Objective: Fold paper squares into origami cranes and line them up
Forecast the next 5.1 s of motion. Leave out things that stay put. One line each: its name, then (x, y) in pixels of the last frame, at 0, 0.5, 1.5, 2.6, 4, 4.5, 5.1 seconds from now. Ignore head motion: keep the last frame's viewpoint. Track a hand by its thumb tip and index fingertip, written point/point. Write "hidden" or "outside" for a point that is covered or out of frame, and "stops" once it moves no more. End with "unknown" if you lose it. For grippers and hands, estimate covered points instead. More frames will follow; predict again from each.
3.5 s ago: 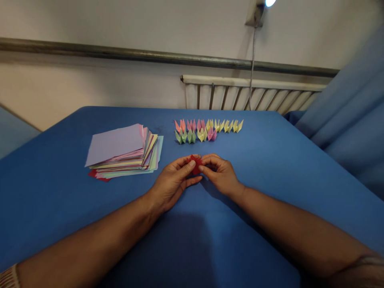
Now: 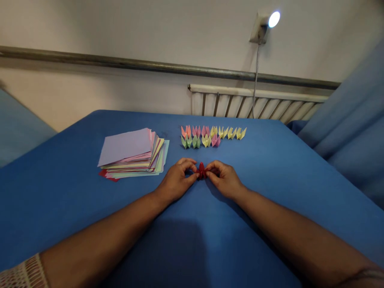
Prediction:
red origami crane: (202, 172) (202, 173) (201, 172) (201, 171) (196, 184) stops
left hand: (199, 175)/(198, 175) (193, 177)/(194, 177) (198, 176)/(197, 172) (199, 176)/(194, 177) (199, 168)/(196, 175) (198, 166)/(202, 167) (200, 168)/(197, 175)

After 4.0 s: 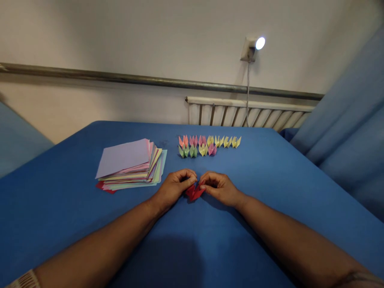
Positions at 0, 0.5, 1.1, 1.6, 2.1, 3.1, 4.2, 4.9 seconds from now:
red origami crane: (194, 194) (195, 192) (194, 194) (209, 171) (220, 150) stops
left hand: (197, 178)/(194, 185) (196, 176)/(200, 177) (198, 178)/(195, 185) (193, 173)/(195, 170) (194, 174)/(195, 173) stops
right hand: (200, 188)/(202, 188) (201, 187)/(203, 187) (201, 188)/(202, 188) (217, 170)/(216, 171) (226, 149)/(226, 150) stops

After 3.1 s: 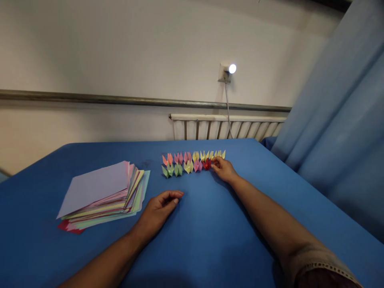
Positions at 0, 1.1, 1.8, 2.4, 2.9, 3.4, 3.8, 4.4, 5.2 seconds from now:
lavender paper square: (95, 188) (95, 188) (95, 188) (95, 188) (95, 188) (95, 188) (95, 188) (99, 183) (102, 177)
left hand: (180, 199)/(182, 197) (181, 199)/(182, 198) (180, 200)/(182, 198) (180, 200)/(182, 197) (182, 207)/(188, 206) (161, 208)/(167, 199) (111, 201)/(105, 190) (105, 201)/(109, 194) (87, 193)/(89, 186)
right hand: (212, 166)/(211, 163) (211, 165)/(211, 164) (212, 166)/(211, 165) (213, 167)/(212, 164) (208, 186)/(206, 183) (181, 223)/(175, 222) (180, 222)/(173, 221) stops

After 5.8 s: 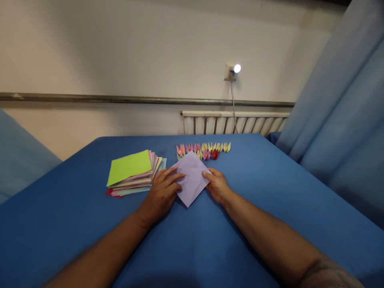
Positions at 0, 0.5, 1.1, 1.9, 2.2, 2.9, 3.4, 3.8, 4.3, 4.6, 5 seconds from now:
lavender paper square: (191, 178) (192, 170) (201, 188) (200, 185) (199, 184) (201, 185) (202, 184) (196, 185) (198, 191) stops
left hand: (176, 188)/(181, 192) (189, 193)/(187, 174) (187, 202)/(192, 188) (187, 196)/(186, 198) (187, 193)/(180, 197) (194, 209)/(201, 193) (197, 212)/(200, 193) (192, 194)/(186, 174) (192, 192)/(191, 196) (193, 194)/(192, 198) (190, 192)/(189, 200)
right hand: (201, 172)/(202, 171) (204, 171)/(206, 171) (222, 179)/(216, 168) (217, 187)/(219, 188) (216, 185)/(220, 187) (218, 187)/(223, 189) (210, 188)/(216, 185) (210, 189)/(214, 189) (210, 191)/(210, 195) (211, 191)/(213, 197) (212, 190)/(215, 198)

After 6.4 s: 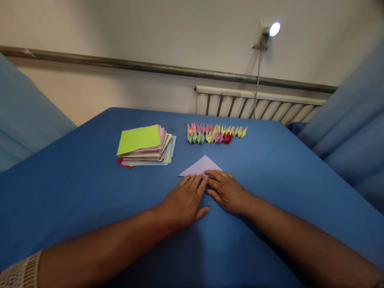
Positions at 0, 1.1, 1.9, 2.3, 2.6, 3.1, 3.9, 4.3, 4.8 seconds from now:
left hand: (209, 209)/(209, 182) (207, 203)/(204, 177) (197, 194)/(187, 176) (219, 192)/(216, 166) (211, 189)/(203, 163) (204, 188)/(206, 164) (207, 206)/(210, 175) (205, 194)/(201, 168) (199, 174)/(197, 152)
right hand: (208, 192)/(202, 179) (229, 184)/(229, 186) (211, 192)/(210, 175) (210, 189)/(207, 174) (212, 183)/(210, 175) (192, 183)/(199, 163) (206, 178)/(215, 161) (210, 174)/(220, 158) (212, 169)/(214, 168)

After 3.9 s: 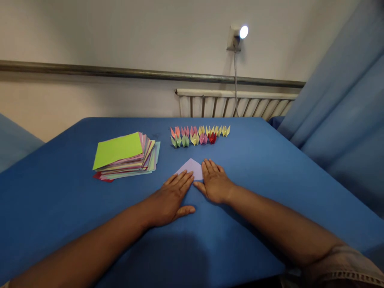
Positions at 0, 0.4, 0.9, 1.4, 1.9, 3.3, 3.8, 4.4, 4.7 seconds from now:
left hand: (195, 212)/(197, 180) (193, 200)/(187, 173) (185, 180)/(181, 157) (180, 183)/(189, 185) (181, 181)/(189, 169) (181, 175)/(178, 172) (180, 176)/(181, 166) (183, 173)/(183, 172) (186, 176)/(185, 177)
right hand: (193, 183)/(202, 164) (196, 178)/(206, 161) (199, 173)/(200, 171) (204, 161)/(201, 156) (211, 160)/(206, 156) (204, 168)/(208, 167) (201, 173)/(205, 169) (198, 175)/(196, 166) (198, 170)/(199, 174)

